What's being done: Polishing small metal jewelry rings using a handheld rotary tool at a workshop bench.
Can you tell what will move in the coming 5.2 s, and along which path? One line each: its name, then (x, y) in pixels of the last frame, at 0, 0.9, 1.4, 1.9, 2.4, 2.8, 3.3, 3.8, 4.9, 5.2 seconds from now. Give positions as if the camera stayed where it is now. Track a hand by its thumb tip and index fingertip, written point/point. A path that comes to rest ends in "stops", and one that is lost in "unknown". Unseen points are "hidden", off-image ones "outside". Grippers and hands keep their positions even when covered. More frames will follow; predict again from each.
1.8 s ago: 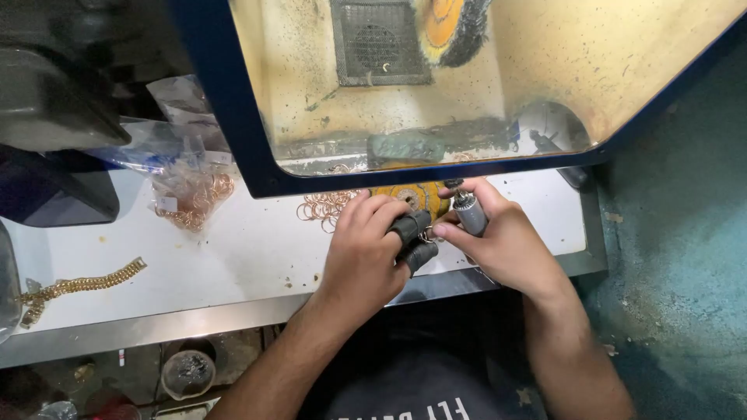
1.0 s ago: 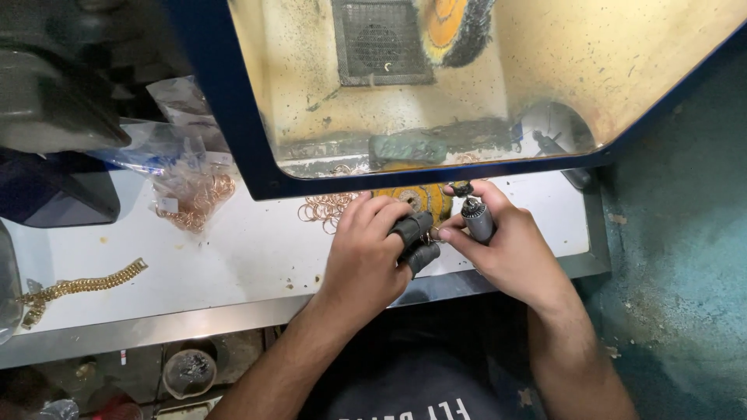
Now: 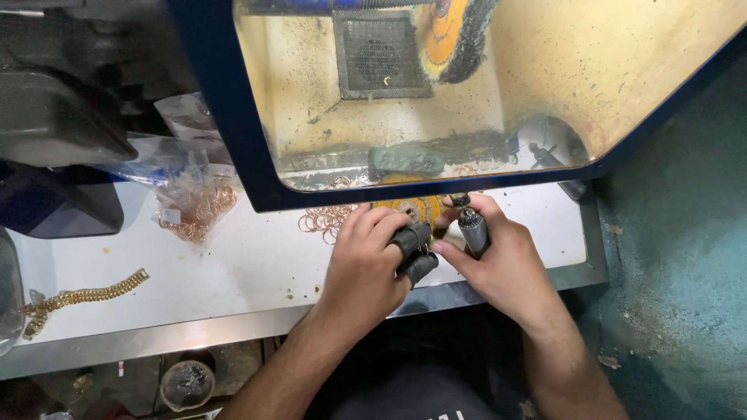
gray handheld rotary tool: (474, 231) (472, 236) (463, 239) (468, 233) (452, 240) (456, 237) (462, 239) (461, 232) (467, 238) (460, 232)
left hand: (391, 264)/(406, 243) (397, 261)/(406, 242) (393, 263)/(403, 242) (399, 265)/(405, 261) (400, 268)/(415, 256) (405, 268)/(413, 242) (398, 266)/(401, 259) (391, 263)/(404, 252) stops
right hand: (440, 245)/(451, 204) (449, 248)/(458, 213) (436, 252)/(445, 212) (445, 248)/(451, 207) (431, 258)/(429, 205) (433, 258)/(436, 212) (427, 258)/(438, 220) (439, 248)/(440, 201) stops

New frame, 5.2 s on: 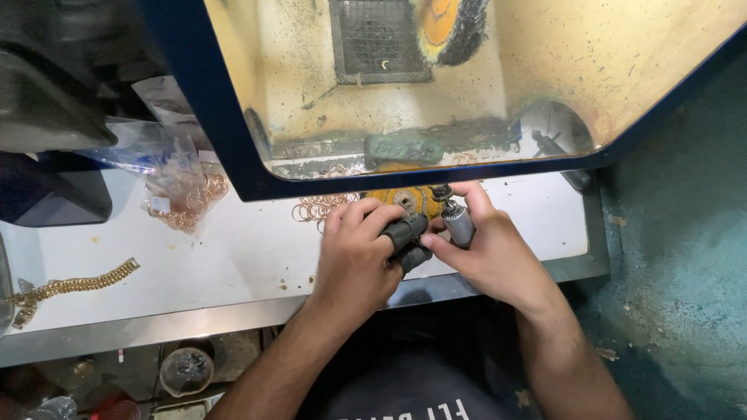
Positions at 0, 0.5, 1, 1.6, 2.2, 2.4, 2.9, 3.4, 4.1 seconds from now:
gray handheld rotary tool: (459, 223) (461, 222) (484, 219) (487, 220) (480, 224) (480, 223) (486, 219) (507, 196) (463, 129)
left hand: (387, 253)/(398, 243) (388, 253)/(400, 241) (393, 253)/(402, 241) (398, 251)/(403, 240) (422, 254)/(406, 235) (414, 255)/(406, 236) (395, 255)/(403, 240) (399, 252)/(404, 235) (391, 258)/(400, 238)
right hand: (431, 240)/(438, 195) (429, 239)/(439, 191) (448, 224)/(485, 191) (465, 220)/(488, 189) (465, 229)/(476, 187) (463, 227)/(478, 185) (466, 227)/(497, 191) (484, 202)/(522, 177) (436, 144)/(449, 94)

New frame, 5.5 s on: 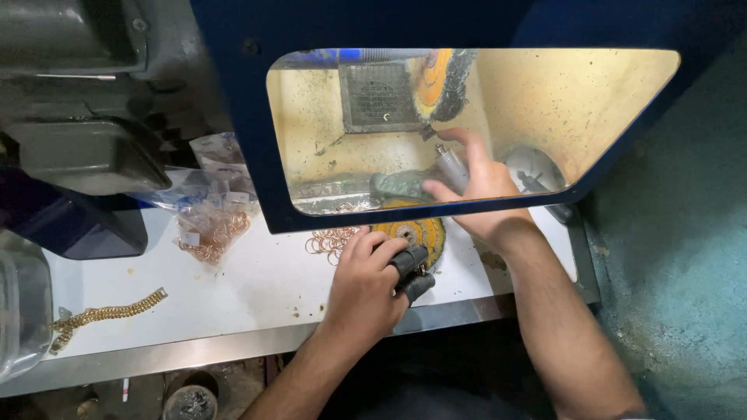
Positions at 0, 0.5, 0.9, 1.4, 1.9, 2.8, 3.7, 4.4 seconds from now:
gray handheld rotary tool: (453, 170) (449, 179) (452, 181) (467, 226) (460, 227) (472, 268) (464, 267) (465, 267)
left hand: (396, 282)/(403, 264) (394, 283)/(404, 265) (396, 284)/(403, 265) (408, 278)/(408, 263) (422, 278)/(411, 258) (412, 271)/(415, 261) (406, 272)/(411, 266) (404, 272)/(412, 263)
right hand: (428, 183)/(442, 133) (428, 198)/(441, 150) (431, 194)/(451, 163) (453, 228)/(463, 211) (450, 227)/(458, 214) (451, 276)/(463, 255) (448, 275)/(454, 253) (448, 273)/(454, 253)

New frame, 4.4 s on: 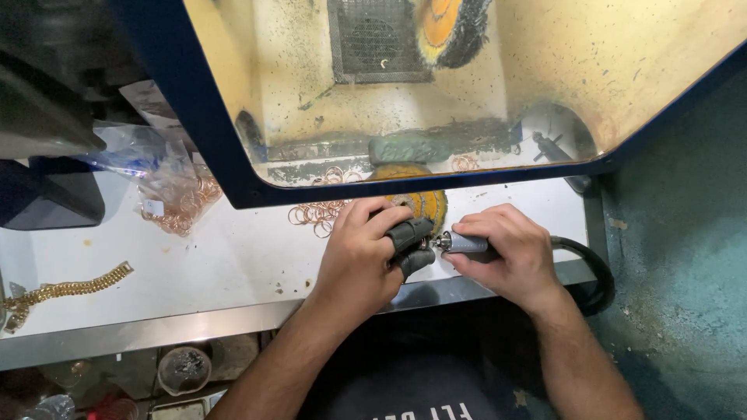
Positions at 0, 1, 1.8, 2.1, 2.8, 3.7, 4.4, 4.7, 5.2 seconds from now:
left hand: (398, 248)/(407, 238) (402, 250)/(408, 240) (422, 252)/(409, 240) (411, 249)/(407, 241) (417, 252)/(409, 241) (415, 251)/(410, 240) (422, 252)/(411, 240) (427, 255)/(410, 239) (422, 251)/(409, 240)

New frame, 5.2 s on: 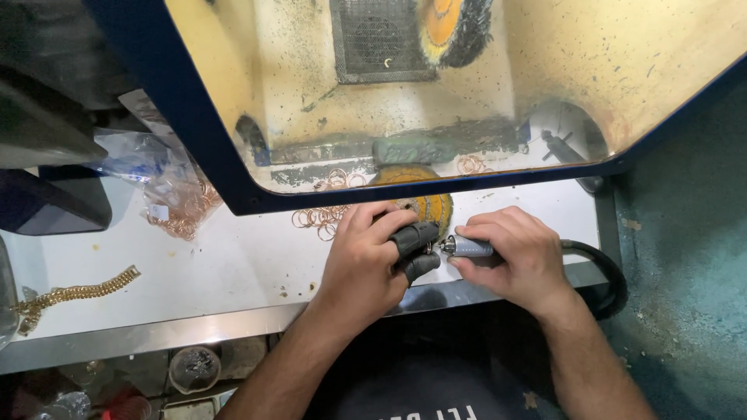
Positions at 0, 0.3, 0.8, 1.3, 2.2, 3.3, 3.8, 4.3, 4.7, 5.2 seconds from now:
gray handheld rotary tool: (472, 247) (472, 248) (474, 248) (472, 246) (474, 248) (476, 246) (477, 248) (475, 247) (472, 248) (516, 228)
left hand: (427, 254)/(414, 242) (429, 256)/(414, 245) (419, 254)/(415, 242) (426, 256)/(414, 246) (434, 258)/(416, 242) (435, 260)/(416, 240) (437, 260)/(416, 242) (432, 261)/(415, 245) (428, 261)/(413, 246) (441, 261)/(416, 231)
right hand: (451, 256)/(460, 232) (454, 257)/(460, 232) (454, 257)/(461, 232) (453, 256)/(460, 230) (453, 257)/(460, 231) (454, 255)/(463, 230) (454, 256)/(462, 232) (452, 256)/(460, 230) (449, 256)/(459, 231) (494, 229)/(518, 214)

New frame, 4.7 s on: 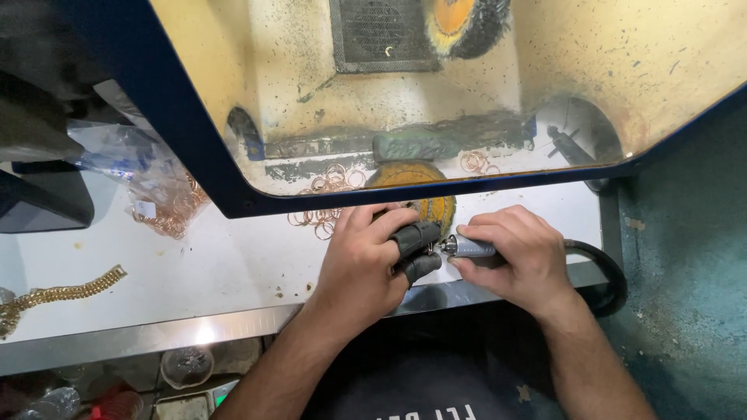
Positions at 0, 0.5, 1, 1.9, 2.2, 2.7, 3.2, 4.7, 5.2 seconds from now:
gray handheld rotary tool: (474, 247) (520, 228) (517, 225) (517, 226) (523, 225) (566, 194) (515, 156) (438, 234) (469, 208)
left hand: (429, 260)/(414, 245) (444, 263)/(417, 230) (443, 265)/(421, 232) (352, 218)/(307, 214) (331, 258)/(301, 218) (382, 310)/(378, 291) (386, 317)/(373, 293) (366, 307)/(372, 288) (380, 307)/(377, 279)
right hand: (451, 255)/(461, 229) (497, 228)/(522, 213) (496, 223)/(520, 208) (498, 221)/(518, 208) (502, 220)/(524, 207) (530, 194)/(572, 177) (484, 172)/(501, 129) (435, 254)/(417, 213) (426, 244)/(458, 193)

